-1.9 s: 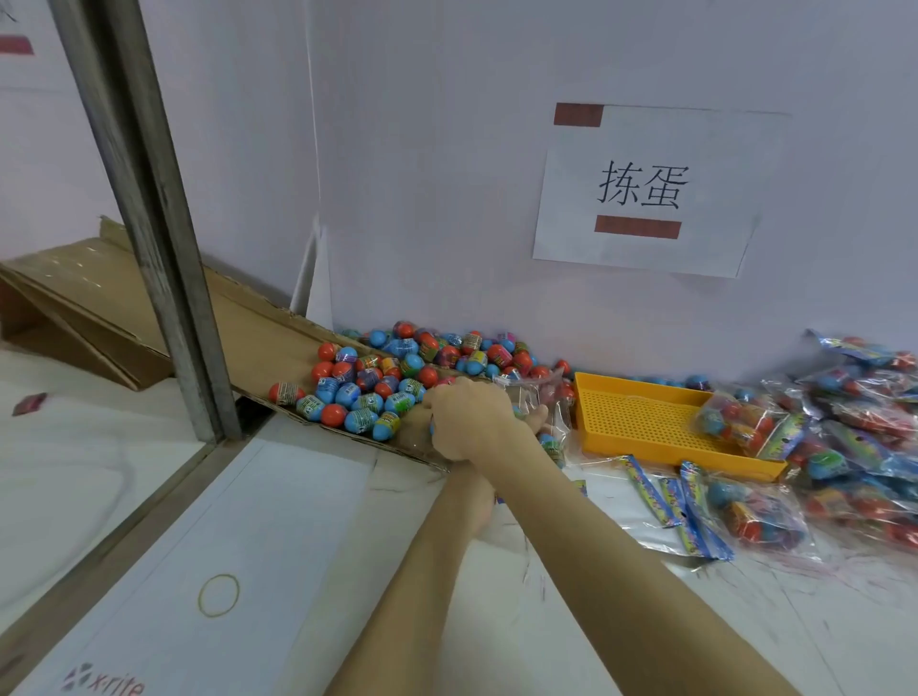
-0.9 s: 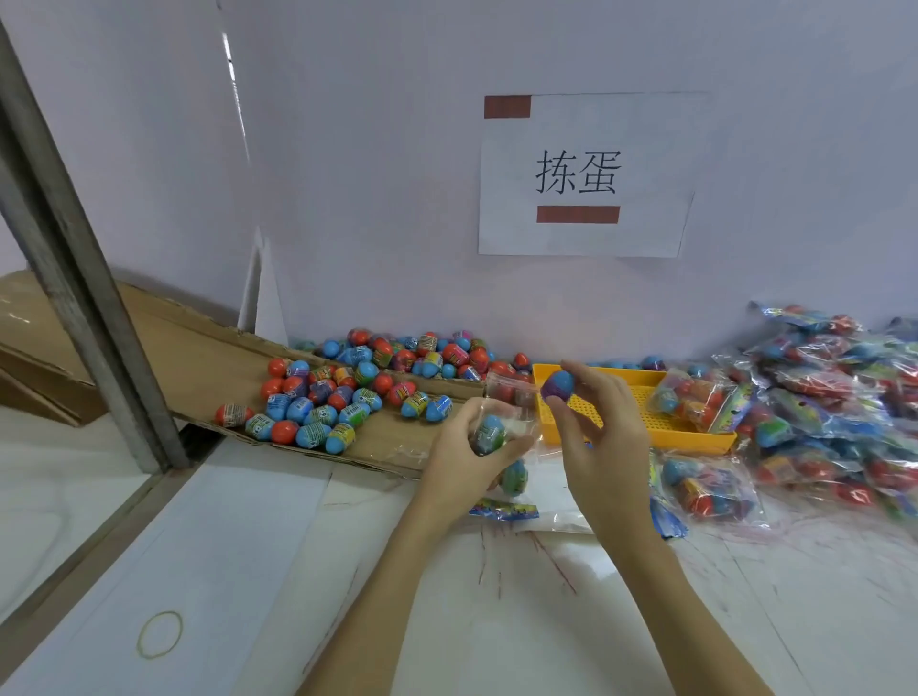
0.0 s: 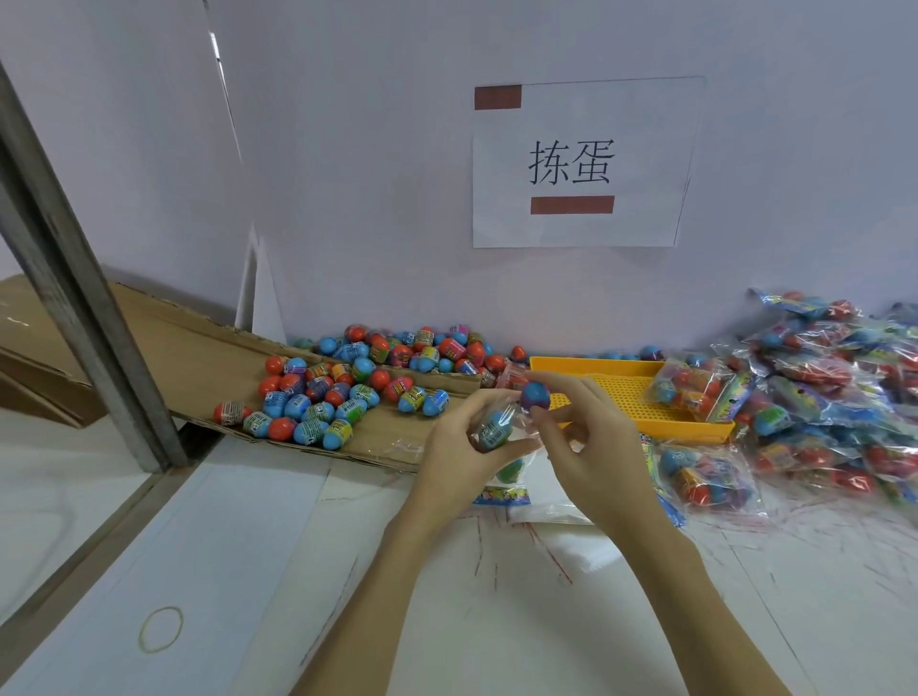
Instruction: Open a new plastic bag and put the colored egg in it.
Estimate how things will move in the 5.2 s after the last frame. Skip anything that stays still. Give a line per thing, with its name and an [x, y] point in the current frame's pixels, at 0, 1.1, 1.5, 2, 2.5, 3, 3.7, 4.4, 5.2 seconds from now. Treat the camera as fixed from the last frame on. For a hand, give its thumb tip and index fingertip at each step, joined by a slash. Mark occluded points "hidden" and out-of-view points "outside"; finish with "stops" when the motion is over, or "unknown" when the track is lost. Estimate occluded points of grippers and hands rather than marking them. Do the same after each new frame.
clear bag of toy eggs with blue header: [502, 448] [507, 444] [514, 447] [512, 461] [510, 478] [510, 488] [502, 498] [486, 493] [466, 456]
blue and purple toy egg: [535, 396] [520, 414] [527, 423] [527, 436] [529, 452] [532, 470] [527, 480] [514, 477] [485, 430]
left hand: [540, 431]/[520, 382] [522, 403]/[506, 381] [494, 393]/[509, 397] [489, 397]/[495, 396] [508, 404]/[519, 400] [521, 415]/[532, 414] [516, 421]/[527, 428] [502, 412]/[510, 423] [443, 378]/[456, 384]
right hand: [536, 411]/[525, 378] [534, 400]/[550, 376] [552, 409]/[550, 412] [555, 410]/[546, 415] [523, 413]/[526, 402] [539, 411]/[535, 407] [524, 418]/[522, 414] [548, 417]/[548, 420] [569, 432]/[571, 437]

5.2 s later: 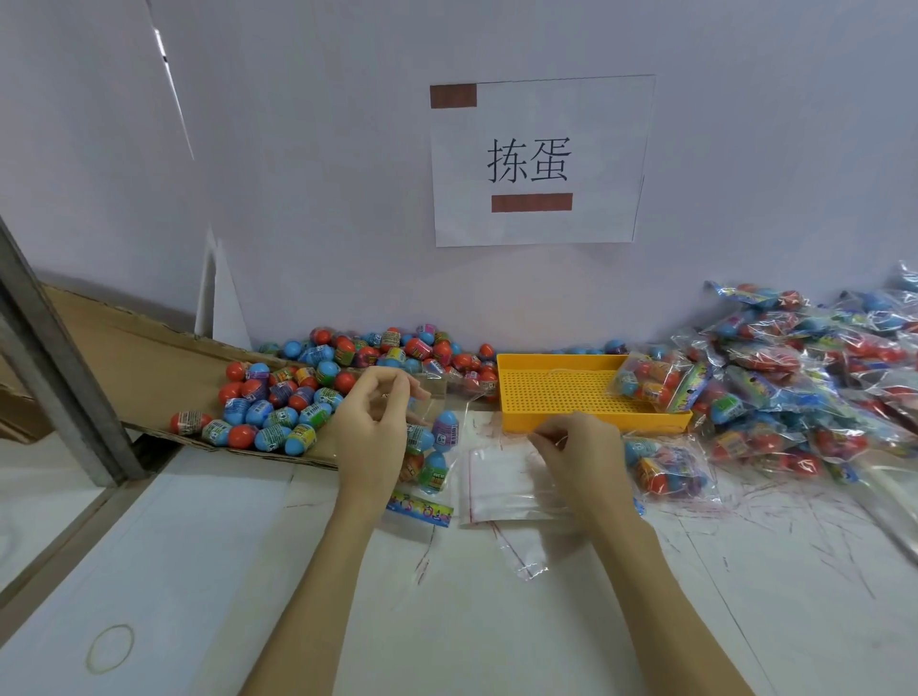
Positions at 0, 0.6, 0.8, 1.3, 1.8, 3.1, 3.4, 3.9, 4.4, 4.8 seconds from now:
clear bag of toy eggs with blue header: [426, 456] [450, 454] [456, 456] [478, 448] [481, 458] [477, 468] [475, 471] [473, 467] [481, 470] [479, 435]
blue and purple toy egg: [445, 429] [469, 428] [477, 432] [491, 422] [494, 432] [492, 442] [490, 446] [489, 440] [484, 447] [457, 416]
left hand: [401, 379]/[415, 384] [427, 385]/[436, 382] [441, 388]/[444, 387] [440, 390]/[451, 391] [443, 404]/[446, 398] [433, 421]/[442, 410] [427, 427]/[440, 415] [441, 421]/[440, 408] [489, 424]/[488, 415] [451, 397]/[451, 386]
right hand: [531, 428]/[533, 433] [487, 412]/[486, 412] [489, 411]/[494, 404] [514, 406]/[508, 403] [518, 408]/[515, 398] [525, 422]/[516, 411] [523, 428]/[515, 420] [514, 426]/[509, 416] [499, 418]/[499, 396] [504, 404]/[502, 413]

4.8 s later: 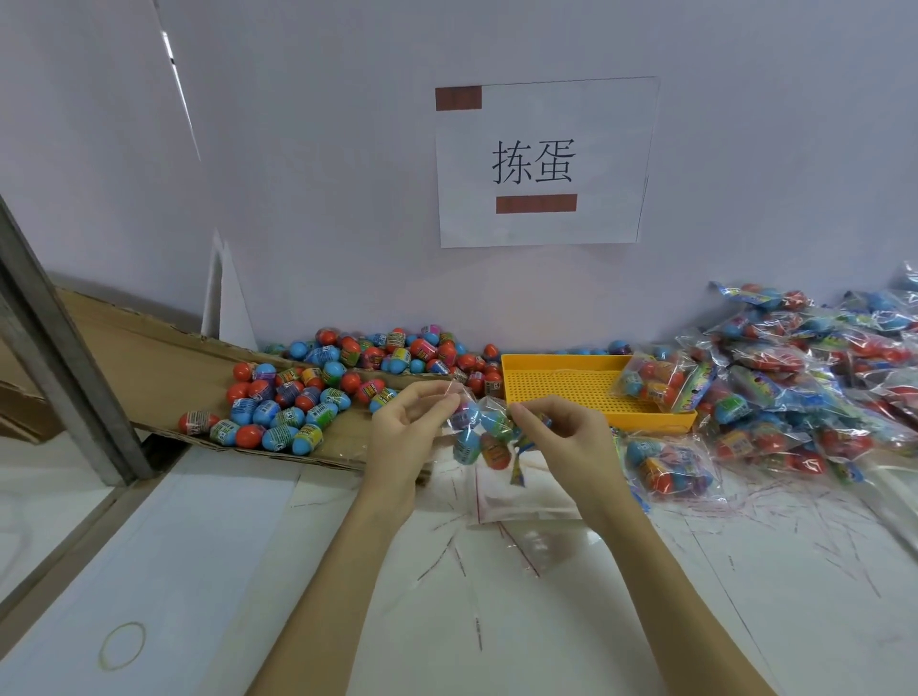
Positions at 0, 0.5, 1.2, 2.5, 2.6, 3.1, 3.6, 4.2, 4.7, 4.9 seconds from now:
clear bag of toy eggs with blue header: [485, 435] [491, 441] [474, 452] [508, 425] [512, 414] [492, 458] [515, 430] [513, 423] [501, 389] [501, 392]
blue and purple toy egg: [463, 416] [464, 427] [496, 436] [534, 445] [539, 437] [477, 494] [497, 463] [478, 426] [479, 431] [480, 434]
left hand: [457, 397]/[457, 386] [461, 390]/[469, 402] [471, 392]/[483, 408] [445, 376]/[467, 409] [457, 381]/[475, 411] [482, 404]/[485, 428] [502, 417]/[495, 424] [478, 405]/[478, 405] [466, 383]/[471, 389] [457, 381]/[451, 371]
right hand: [510, 404]/[508, 413] [518, 400]/[517, 418] [507, 404]/[498, 410] [549, 393]/[537, 412] [558, 392]/[544, 407] [510, 399]/[488, 430] [543, 392]/[532, 435] [538, 389]/[529, 397] [557, 367]/[519, 377] [527, 398]/[527, 385]

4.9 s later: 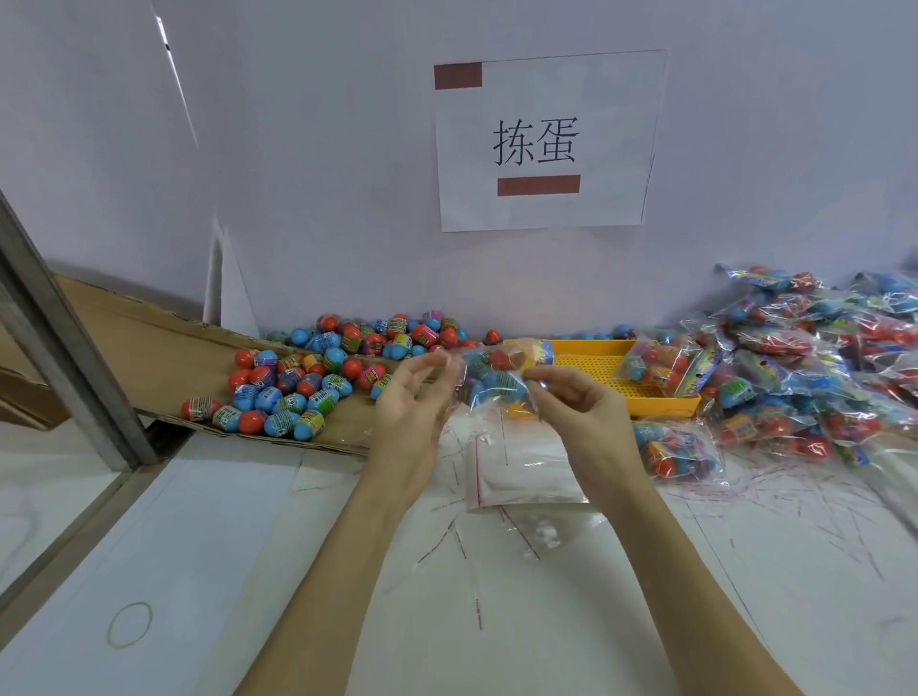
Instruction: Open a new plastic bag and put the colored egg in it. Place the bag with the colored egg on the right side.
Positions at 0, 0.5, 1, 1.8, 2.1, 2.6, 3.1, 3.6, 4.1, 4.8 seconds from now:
clear bag of toy eggs with blue header: [501, 376] [509, 404] [503, 391] [503, 413] [483, 407] [494, 405] [857, 367] stops
blue and purple toy egg: [480, 418] [481, 424] [490, 434] [519, 439] [514, 435] hidden hidden hidden hidden hidden
empty clear plastic bag: hidden hidden hidden hidden [532, 467] [532, 467] [532, 467] [519, 451] [530, 418] [473, 405]
left hand: [457, 365]/[451, 355] [472, 376]/[486, 381] [451, 379]/[467, 371] [461, 392]/[464, 394] [447, 381]/[453, 383] [446, 366]/[447, 365] [533, 470]/[540, 452] [485, 411]/[484, 412] [496, 441]/[488, 437] [449, 367]/[452, 407]
right hand: [527, 382]/[527, 369] [537, 371]/[532, 388] [530, 373]/[525, 378] [525, 374]/[505, 395] [489, 412]/[490, 388] [504, 395]/[499, 410] [562, 379]/[550, 376] [510, 426]/[501, 418] [572, 377]/[563, 355] [514, 390]/[510, 376]

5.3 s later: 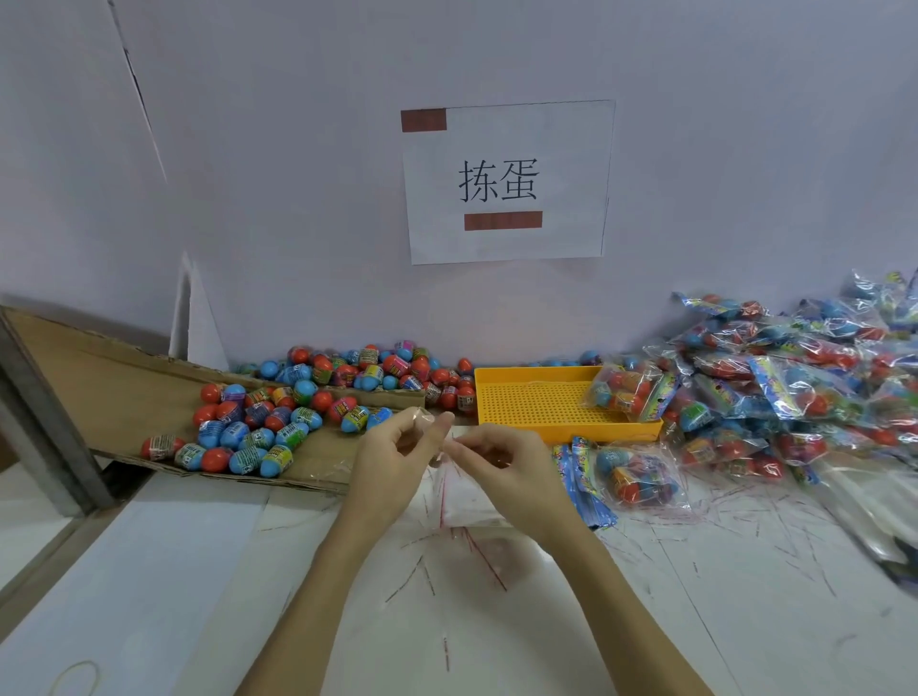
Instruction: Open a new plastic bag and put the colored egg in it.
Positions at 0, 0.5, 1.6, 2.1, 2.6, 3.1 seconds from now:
empty clear plastic bag: [445, 452] [465, 435] [474, 452] [456, 432] [445, 450] [447, 458]
left hand: [447, 415]/[440, 444] [452, 437]/[445, 447] [489, 496]/[465, 393] [453, 465]/[453, 401] [433, 420]/[431, 422] [452, 426]/[426, 449]
right hand: [448, 441]/[441, 449] [498, 424]/[495, 426] [486, 437]/[471, 432] [467, 439]/[473, 440] [483, 413]/[477, 434] [470, 432]/[457, 438]

